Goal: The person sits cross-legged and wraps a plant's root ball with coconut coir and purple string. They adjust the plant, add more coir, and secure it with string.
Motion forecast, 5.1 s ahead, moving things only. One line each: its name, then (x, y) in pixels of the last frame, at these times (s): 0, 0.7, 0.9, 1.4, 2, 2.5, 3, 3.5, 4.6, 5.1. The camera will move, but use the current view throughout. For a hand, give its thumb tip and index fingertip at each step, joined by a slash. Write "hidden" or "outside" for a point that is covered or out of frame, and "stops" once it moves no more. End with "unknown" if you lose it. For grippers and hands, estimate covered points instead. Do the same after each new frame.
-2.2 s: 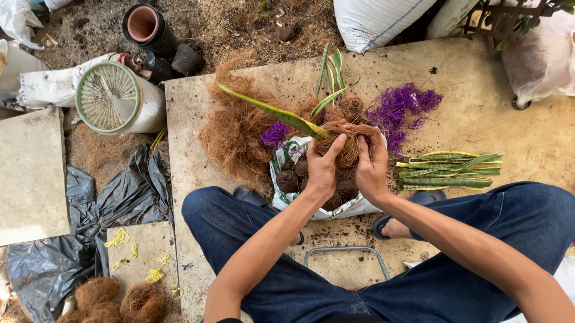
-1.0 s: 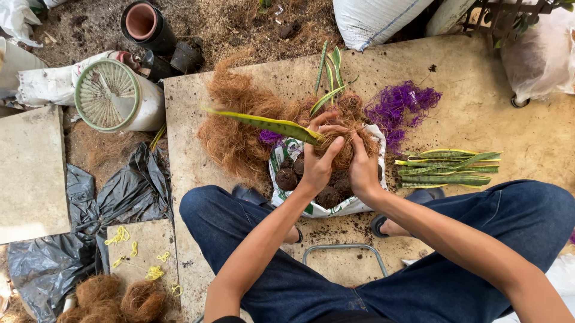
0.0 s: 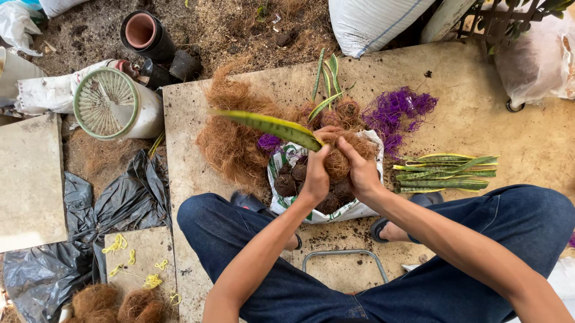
left hand: (328, 146)/(336, 138) (336, 145)/(328, 122) (335, 146)/(331, 134) (326, 138)/(333, 128) (328, 131)/(334, 131) (310, 140)/(330, 131) (325, 141)/(341, 140) (321, 141)/(339, 144) (319, 135)/(344, 131) (321, 137)/(348, 129)
right hand: (345, 142)/(333, 144) (345, 142)/(337, 125) (337, 157)/(337, 137) (355, 132)/(343, 129) (361, 132)/(344, 127) (340, 155)/(339, 136) (341, 164)/(332, 152) (335, 161)/(335, 148) (356, 145)/(343, 146) (368, 148)/(359, 138)

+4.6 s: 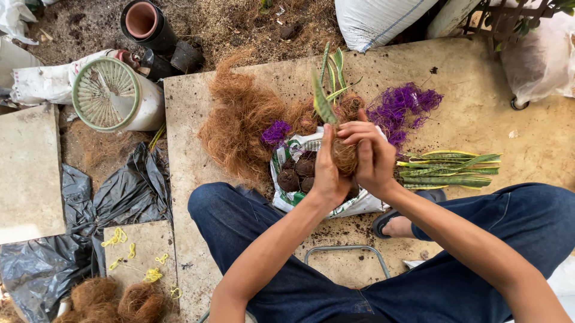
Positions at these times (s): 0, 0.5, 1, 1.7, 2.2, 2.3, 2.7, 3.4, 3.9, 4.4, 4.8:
snake plant with coir-wrapped root ball: (343, 148) (348, 141) (336, 145) (352, 163) (344, 164) (342, 164) (335, 158) (340, 157) stops
loose tangle of purple string: (396, 137) (396, 137) (396, 137) (396, 137) (396, 137) (396, 137) (396, 137) (396, 137) (393, 151) (400, 154) (408, 141)
left hand: (324, 130)/(348, 126) (325, 131)/(352, 124) (325, 129)/(333, 129) (353, 170)/(345, 152) (340, 178)/(335, 156) (335, 178)/(332, 156) (327, 172)/(322, 149) (359, 189)/(350, 180) (371, 164)/(371, 153) (389, 164)/(388, 152) (394, 133)/(396, 130)
right hand: (362, 139)/(348, 141) (374, 143)/(365, 133) (342, 168)/(333, 141) (348, 154)/(340, 156) (354, 151)/(339, 161) (345, 150)/(328, 159) (339, 151)/(322, 151) (378, 155)/(378, 154) (368, 166)/(383, 146) (393, 149)/(387, 149) (402, 132)/(406, 143)

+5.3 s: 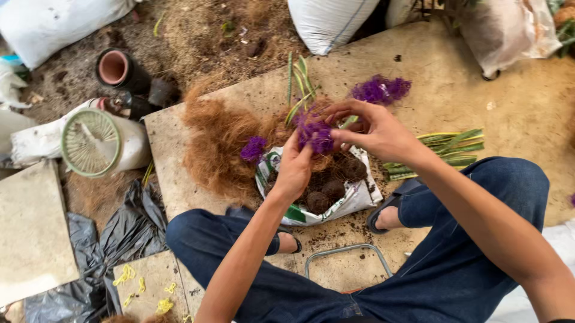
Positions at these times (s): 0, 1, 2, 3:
loose tangle of purple string: (315, 135) (275, 130) (352, 174) (377, 129)
left hand: (316, 135)/(321, 122) (275, 125)/(282, 126) (345, 154)/(351, 152) (281, 152)/(260, 149)
right hand: (335, 133)/(328, 117) (336, 109)/(334, 109) (352, 159)/(349, 145) (327, 169)/(330, 152)

